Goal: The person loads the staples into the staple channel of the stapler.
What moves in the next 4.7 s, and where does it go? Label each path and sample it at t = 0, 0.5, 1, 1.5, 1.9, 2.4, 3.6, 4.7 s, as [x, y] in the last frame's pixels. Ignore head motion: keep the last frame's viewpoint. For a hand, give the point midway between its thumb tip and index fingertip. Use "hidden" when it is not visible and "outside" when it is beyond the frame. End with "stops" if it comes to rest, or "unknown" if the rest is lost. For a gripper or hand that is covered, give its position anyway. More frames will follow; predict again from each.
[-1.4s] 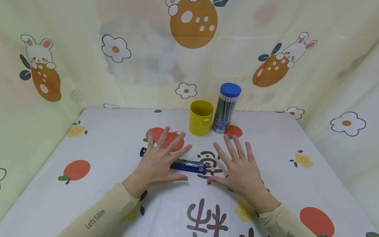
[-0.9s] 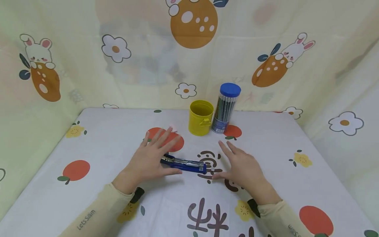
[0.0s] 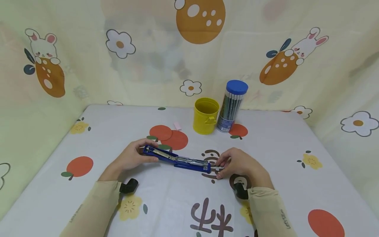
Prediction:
blue stapler: [177, 160] [177, 160] [177, 160] [177, 160] [177, 160] [177, 160] [177, 160] [192, 160]
strip of silver staples: [219, 169] [218, 168] [216, 166] [206, 160] [199, 161] [198, 161] hidden hidden
left hand: [166, 151] [165, 150] [165, 150] [165, 150] [165, 150] [165, 150] [164, 149] [202, 148]
right hand: [222, 170] [222, 169] [221, 167] [212, 160] [207, 162] [206, 162] [207, 157] [213, 155]

